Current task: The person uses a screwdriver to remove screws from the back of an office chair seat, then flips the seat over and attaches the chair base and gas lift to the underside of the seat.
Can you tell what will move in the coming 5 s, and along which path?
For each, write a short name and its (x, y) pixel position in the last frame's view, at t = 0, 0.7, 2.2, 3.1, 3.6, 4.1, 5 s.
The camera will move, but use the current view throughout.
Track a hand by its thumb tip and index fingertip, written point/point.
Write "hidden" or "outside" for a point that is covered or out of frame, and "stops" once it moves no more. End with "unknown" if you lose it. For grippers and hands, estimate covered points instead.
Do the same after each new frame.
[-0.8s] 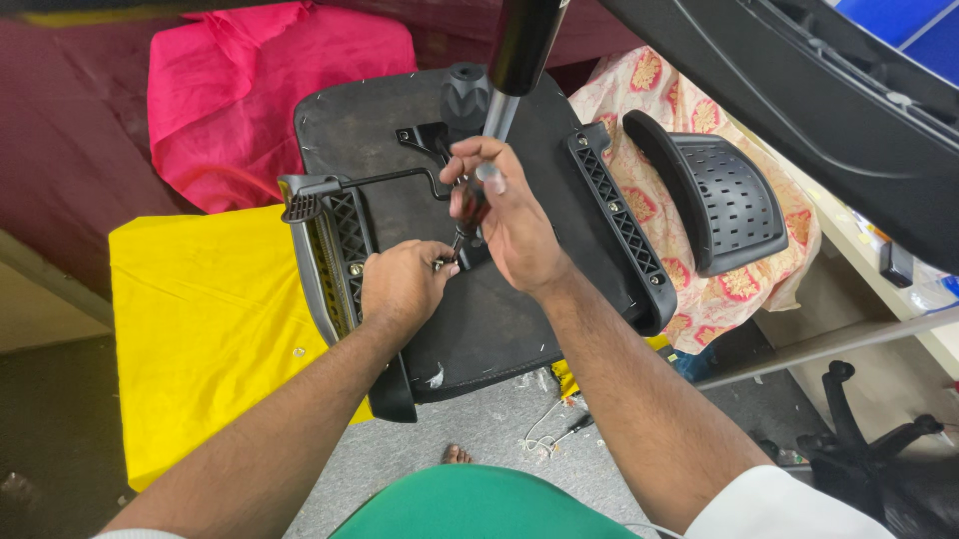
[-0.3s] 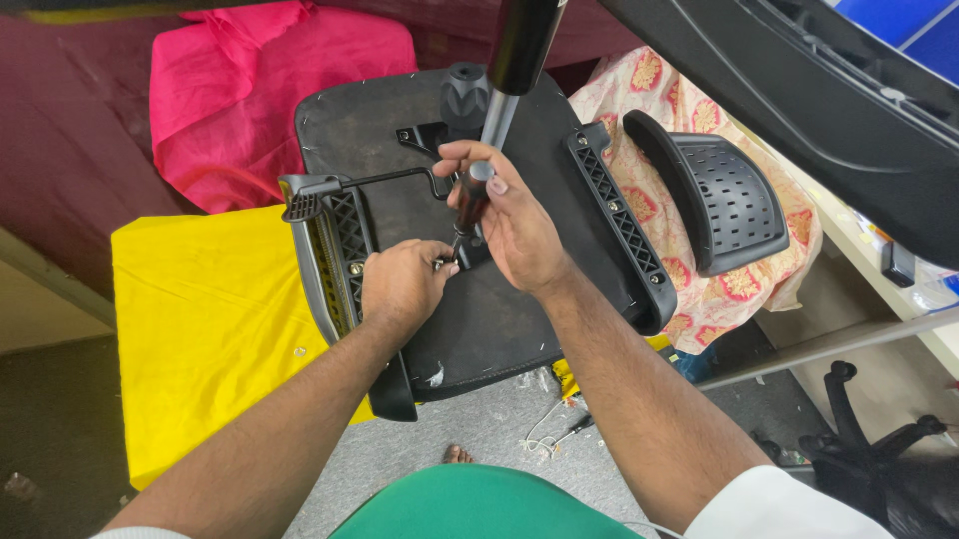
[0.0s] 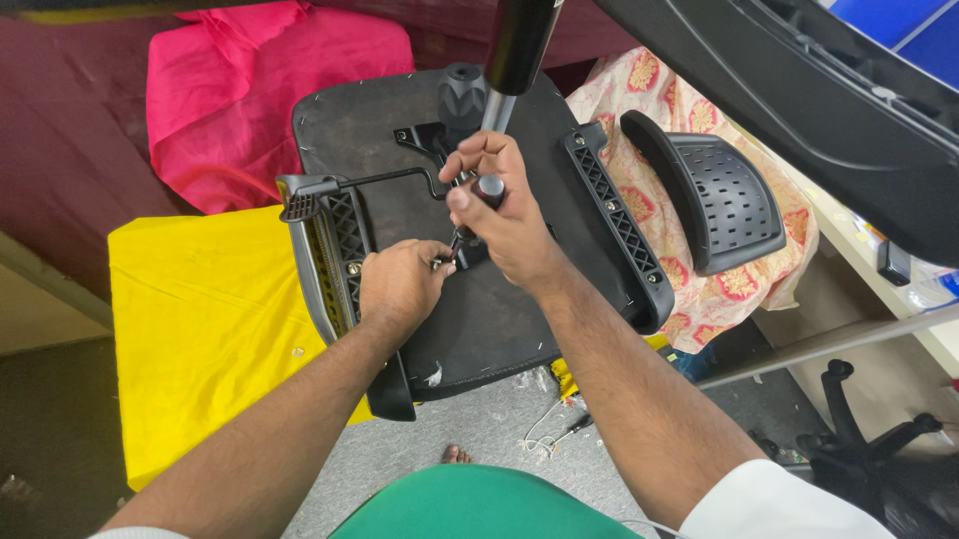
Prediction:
right hand: (460, 190)/(460, 151) (463, 181)/(449, 173) (454, 186)/(470, 168) (446, 200)/(445, 169) (470, 207)/(471, 174) stops

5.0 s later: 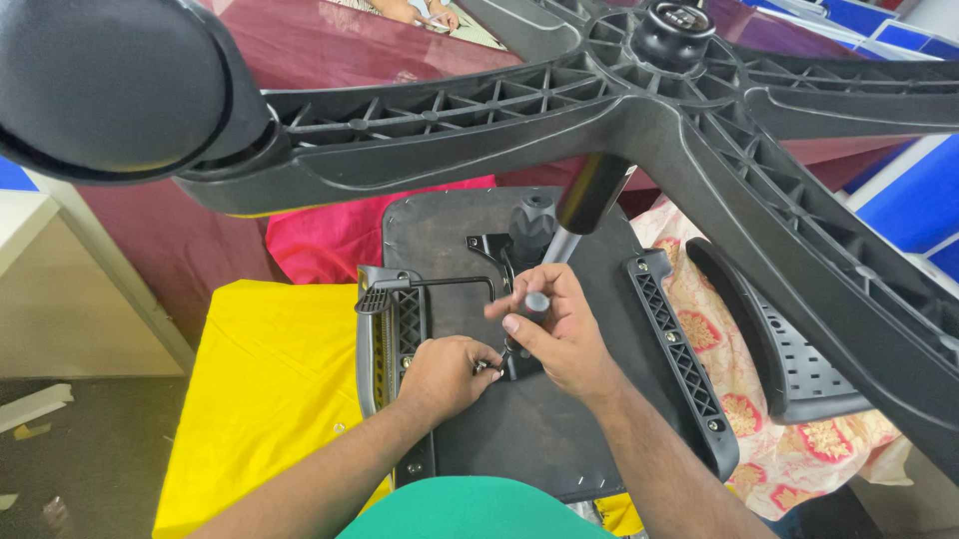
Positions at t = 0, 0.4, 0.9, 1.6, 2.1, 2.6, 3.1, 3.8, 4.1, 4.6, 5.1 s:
right hand: (514, 324)/(527, 289) (516, 324)/(506, 297) (536, 317)/(508, 292) (526, 326)/(512, 295) (499, 339)/(503, 281) (520, 339)/(522, 305) (509, 344)/(510, 325) (530, 351)/(521, 320) (532, 345)/(528, 324) (530, 354)/(518, 327) (524, 346)/(518, 309)

